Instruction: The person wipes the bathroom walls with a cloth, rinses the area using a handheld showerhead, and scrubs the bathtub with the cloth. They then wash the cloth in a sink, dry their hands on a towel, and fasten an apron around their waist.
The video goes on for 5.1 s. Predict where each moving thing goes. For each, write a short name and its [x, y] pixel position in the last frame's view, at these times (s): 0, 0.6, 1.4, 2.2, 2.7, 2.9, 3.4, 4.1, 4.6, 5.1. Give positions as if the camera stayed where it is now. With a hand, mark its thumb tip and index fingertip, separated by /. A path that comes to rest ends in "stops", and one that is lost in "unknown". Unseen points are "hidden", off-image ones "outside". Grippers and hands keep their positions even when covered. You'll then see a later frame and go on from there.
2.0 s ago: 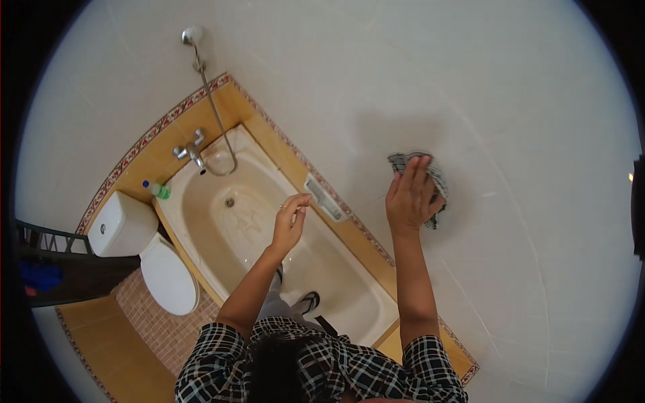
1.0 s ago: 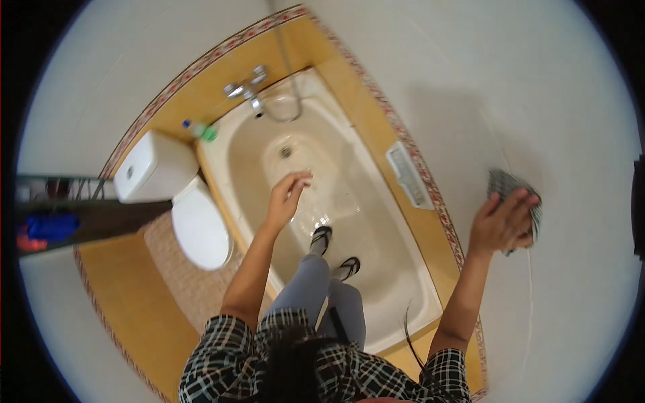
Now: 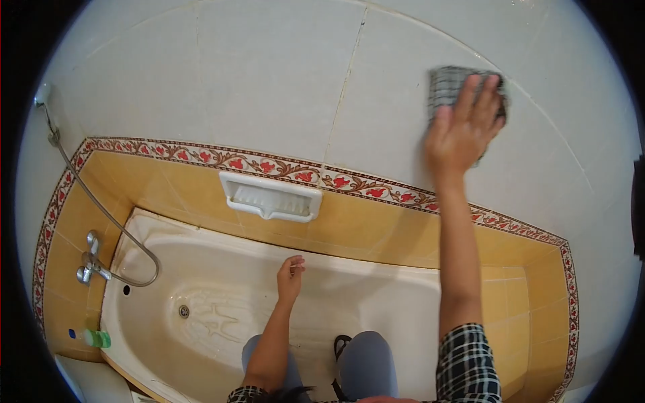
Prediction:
grey checkered cloth: [464, 101] [420, 183] [470, 129] [421, 188] [402, 234] [335, 232] [456, 210] [435, 262] [422, 191] [507, 158]
left hand: [299, 266]/[301, 259] [298, 261]/[298, 254] [302, 259]/[302, 254] [292, 261]/[293, 255] [282, 259]/[283, 253] [282, 258]/[282, 252] [317, 259]/[317, 255] [331, 270]/[332, 264] [341, 266]/[342, 258] [309, 260]/[309, 252]
right hand: [441, 105]/[468, 75] [414, 197]/[412, 175] [446, 130]/[480, 106] [396, 187]/[428, 179] [387, 237]/[394, 226] [320, 235]/[316, 225] [440, 209]/[469, 199] [446, 262]/[448, 266] [402, 197]/[423, 180] [480, 142]/[516, 141]

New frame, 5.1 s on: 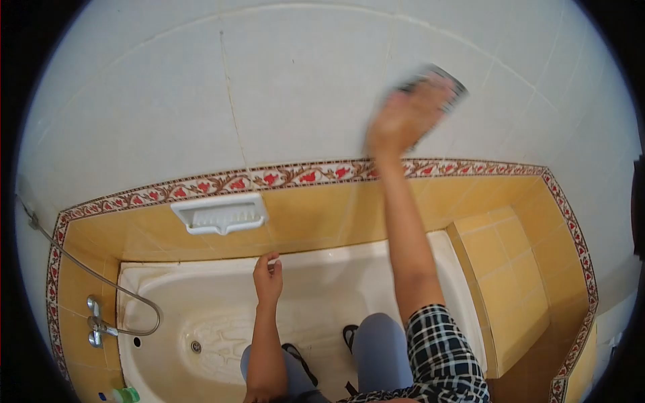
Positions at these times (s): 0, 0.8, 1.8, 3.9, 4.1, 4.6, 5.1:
grey checkered cloth: [428, 96] [286, 233] [168, 274] [154, 294] [158, 279] [138, 277] [143, 309]
left hand: [277, 262]/[275, 255] [223, 278]/[218, 272] [186, 378]/[178, 375] outside outside outside outside
right hand: [391, 91]/[433, 76] [288, 244]/[272, 236] [174, 282]/[161, 272] [164, 295]/[156, 302] [169, 287]/[154, 282] [139, 290]/[132, 275] [146, 310]/[144, 309]

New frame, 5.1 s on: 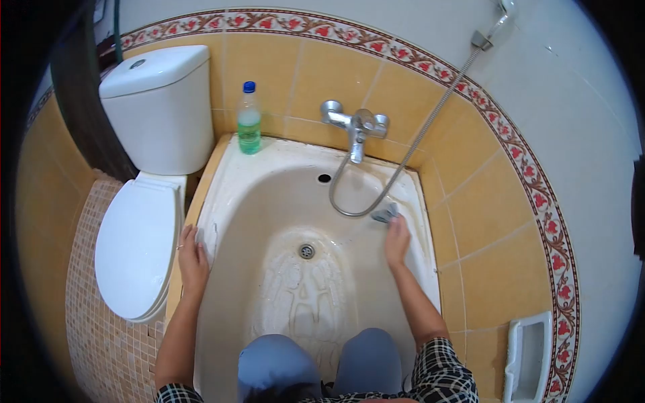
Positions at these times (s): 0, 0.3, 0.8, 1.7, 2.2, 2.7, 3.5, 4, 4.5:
grey checkered cloth: [388, 215] [205, 226] [200, 229] [271, 202] [271, 179] [221, 289] [251, 216] [226, 262] [228, 221]
left hand: [195, 245]/[195, 230] [180, 244]/[175, 229] [180, 246]/[174, 228] [211, 245]/[203, 226] unknown
right hand: [388, 220]/[387, 215] [208, 238]/[206, 222] [196, 244]/[192, 225] [257, 211]/[271, 205] [255, 196]/[269, 180] [216, 302]/[221, 282] [245, 226]/[257, 214] [217, 273]/[226, 253] [221, 240]/[229, 218]

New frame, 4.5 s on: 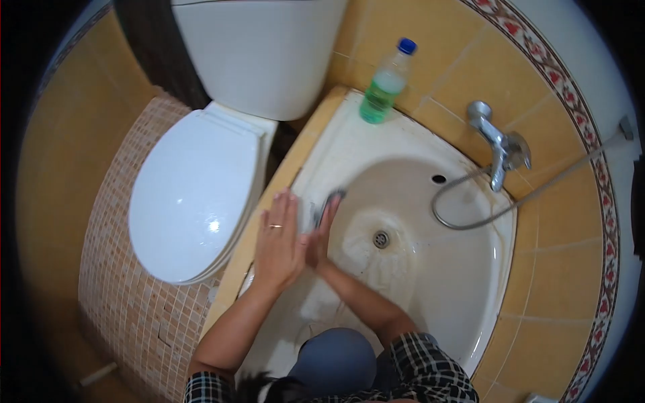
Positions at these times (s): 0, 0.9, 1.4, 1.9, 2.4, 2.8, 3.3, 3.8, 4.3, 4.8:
grey checkered cloth: [330, 205] [471, 304] [489, 345] outside outside outside outside outside outside outside
left hand: [302, 232]/[291, 197] [310, 238]/[311, 209] [445, 283]/[466, 268] outside outside outside outside outside outside outside
right hand: [313, 225]/[332, 200] [460, 320]/[470, 304] [472, 359]/[486, 345] outside outside outside outside outside outside outside

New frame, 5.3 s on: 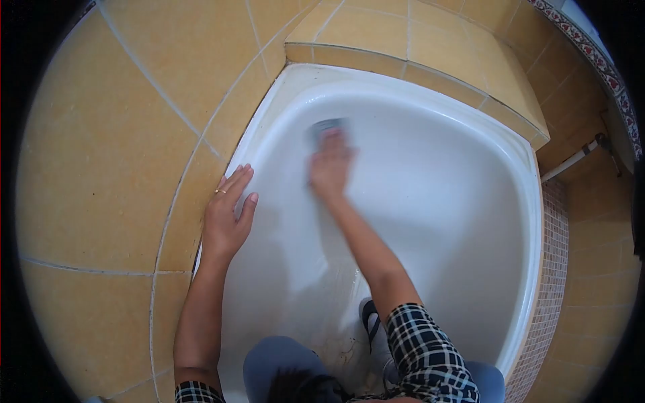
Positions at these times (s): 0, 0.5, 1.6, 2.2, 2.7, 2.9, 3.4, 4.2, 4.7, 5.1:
grey checkered cloth: [329, 134] [414, 99] [532, 210] [439, 176] [367, 127] [323, 163] [433, 311] [502, 350] [517, 156] [309, 85]
left hand: [250, 195]/[251, 171] [251, 194]/[251, 173] [247, 203]/[249, 175] [250, 201]/[252, 174] [250, 199]/[252, 173] [249, 200]/[251, 172] [249, 207]/[252, 179] [247, 208]/[252, 178] [250, 206]/[246, 166] [245, 192]/[234, 153]
right hand: [320, 158]/[336, 136] [404, 107]/[414, 91] [519, 220]/[540, 208] [410, 194]/[427, 172] [347, 153]/[350, 131] [336, 176]/[325, 156] [439, 325]/[437, 308] [487, 364]/[508, 345] [497, 159]/[517, 151] [301, 101]/[314, 83]

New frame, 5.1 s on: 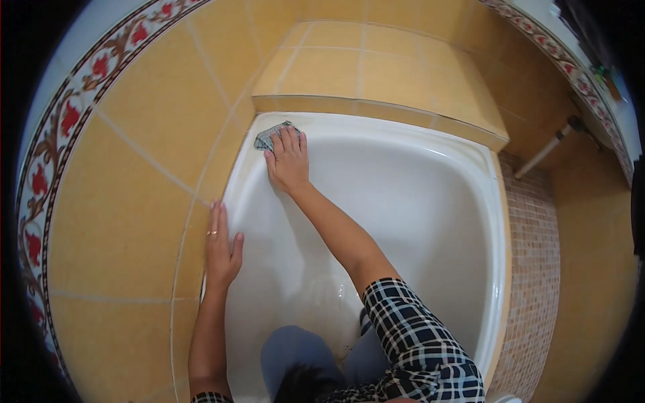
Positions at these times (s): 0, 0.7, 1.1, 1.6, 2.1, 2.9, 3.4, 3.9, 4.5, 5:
grey checkered cloth: [275, 137] [311, 184] [448, 218] [508, 162] hidden hidden hidden [609, 90] [597, 105] [594, 102]
left hand: [235, 234]/[222, 206] [247, 238]/[235, 206] [258, 245]/[243, 218] [306, 291]/[296, 274] unknown
right hand: [271, 152]/[280, 134] [318, 194]/[312, 175] [451, 234]/[446, 215] [503, 273]/[499, 267] unknown

